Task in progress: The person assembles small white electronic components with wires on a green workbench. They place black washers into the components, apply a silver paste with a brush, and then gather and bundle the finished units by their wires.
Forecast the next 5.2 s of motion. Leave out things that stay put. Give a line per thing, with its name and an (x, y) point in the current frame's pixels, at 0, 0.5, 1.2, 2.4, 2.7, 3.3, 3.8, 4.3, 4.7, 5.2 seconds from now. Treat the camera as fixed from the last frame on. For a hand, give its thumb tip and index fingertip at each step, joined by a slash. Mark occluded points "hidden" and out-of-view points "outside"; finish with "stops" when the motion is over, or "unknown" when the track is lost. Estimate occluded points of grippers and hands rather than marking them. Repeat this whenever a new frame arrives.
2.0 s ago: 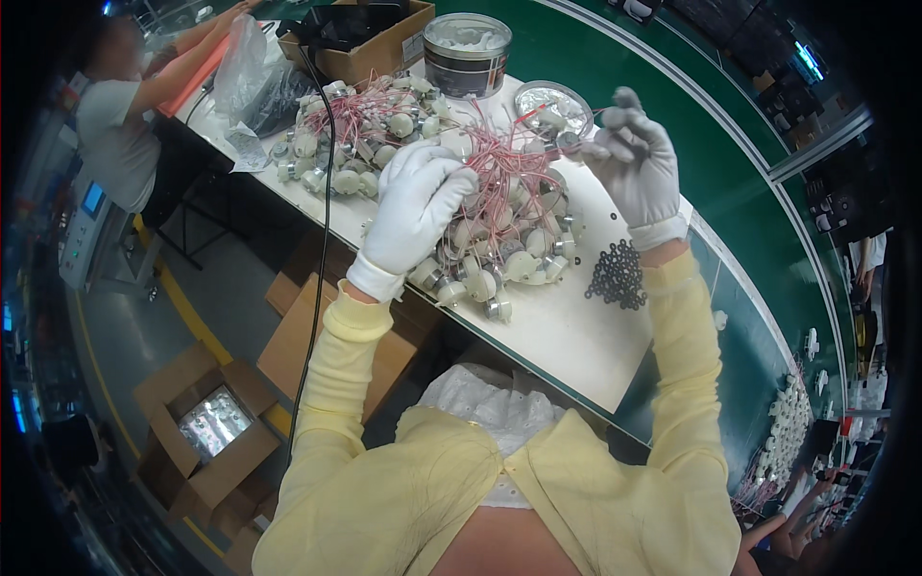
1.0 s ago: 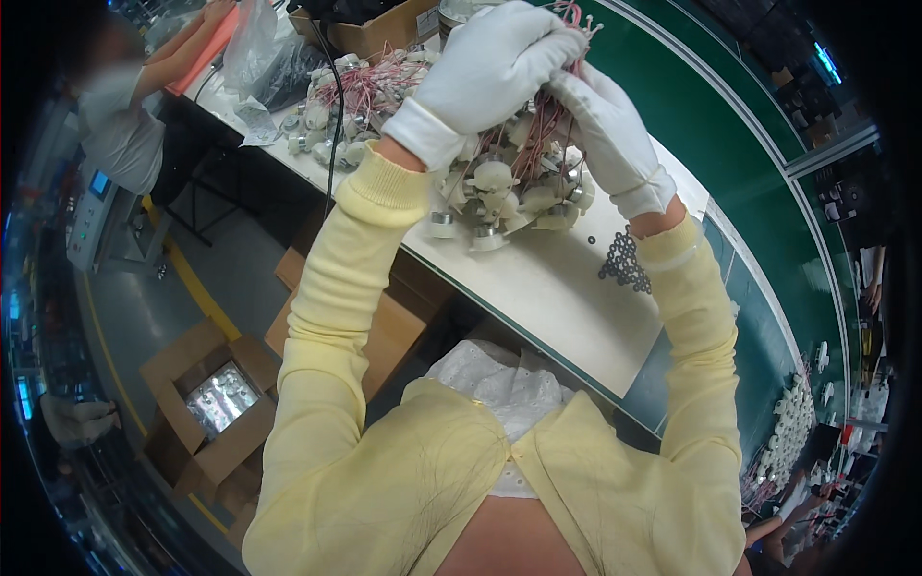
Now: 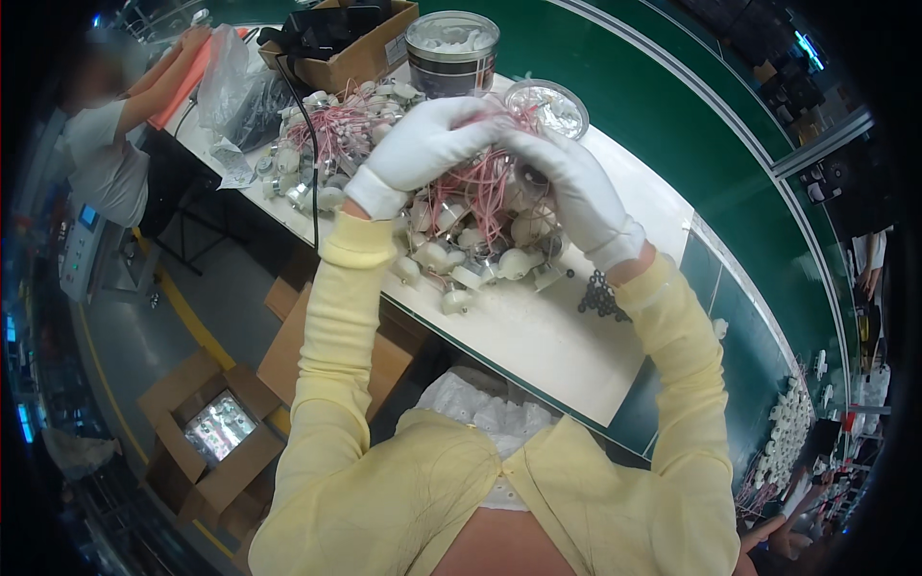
bundle of white components with red wires: (480, 213) (479, 207) (477, 212) (470, 216) (458, 204) (475, 204) (468, 208) stops
white round component with wires: hidden hidden hidden hidden hidden hidden hidden hidden (566, 121) (828, 205)
left hand: (494, 113)/(497, 112) (485, 113)/(481, 80) (487, 115)/(474, 59) (537, 45)/outside (382, 118)/(330, 60) (437, 94)/(435, 18) (363, 3)/outside (397, 26)/outside (438, 100)/(444, 40) (438, 99)/(424, 50)
right hand: (529, 133)/(503, 139) (570, 146)/(574, 119) (563, 78)/(545, 61) (453, 130)/(450, 102) (471, 90)/(460, 86) (607, 88)/(598, 82) (560, 163)/(559, 164) (538, 143)/(555, 147) (543, 129)/(564, 117) (842, 236)/(816, 169)

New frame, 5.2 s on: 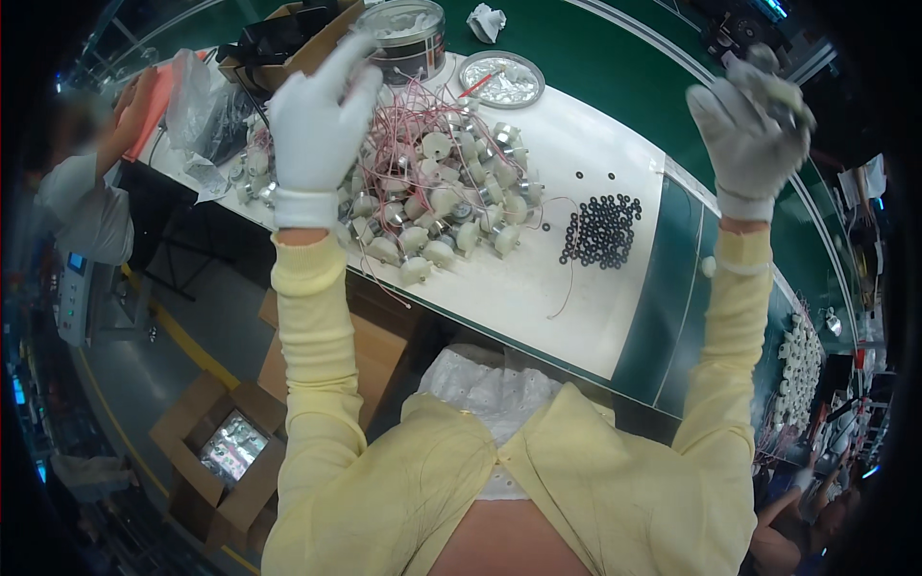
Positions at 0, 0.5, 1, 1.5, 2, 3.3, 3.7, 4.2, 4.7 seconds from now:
white round component with wires: (778, 104) (755, 298) (650, 285) (648, 282) (636, 257) (621, 293) (613, 287) (648, 284) (696, 305)
left hand: (374, 82)/(355, 42) (344, 121)/(341, 72) (401, 136)/(386, 77) (210, 187)/(153, 152) (503, 266)/(512, 231) (495, 275)/(504, 240) stops
right hand: (801, 132)/(757, 70) (755, 322)/(746, 267) (645, 296)/(642, 268) (651, 281)/(646, 266) (644, 264)/(640, 245) (612, 297)/(626, 292) (617, 294)/(625, 291) (682, 299)/(691, 283) (688, 313)/(707, 285)

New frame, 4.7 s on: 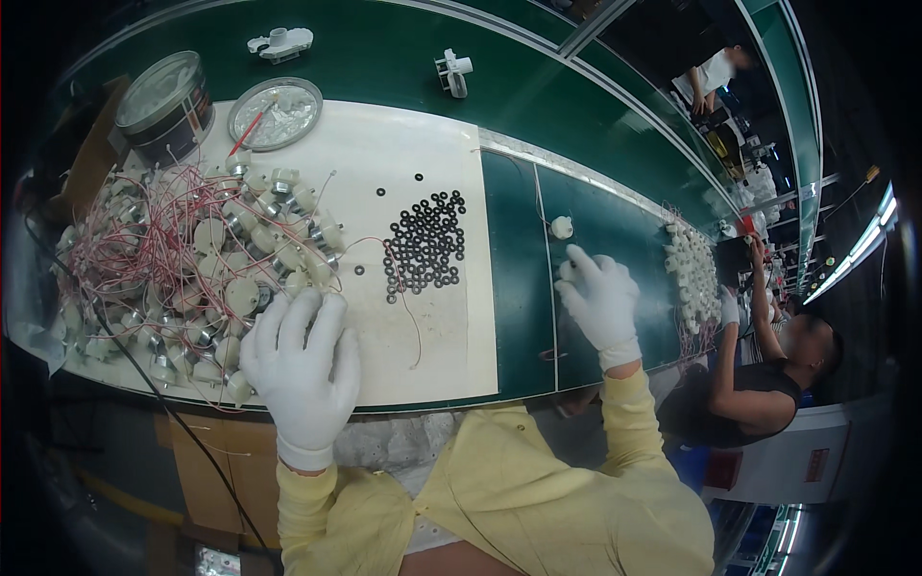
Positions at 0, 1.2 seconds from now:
white round component with wires: (569, 272) (587, 264)
white round component with wires: (562, 228) (616, 282)
right hand: (563, 283)/(574, 248) (615, 293)/(590, 246)

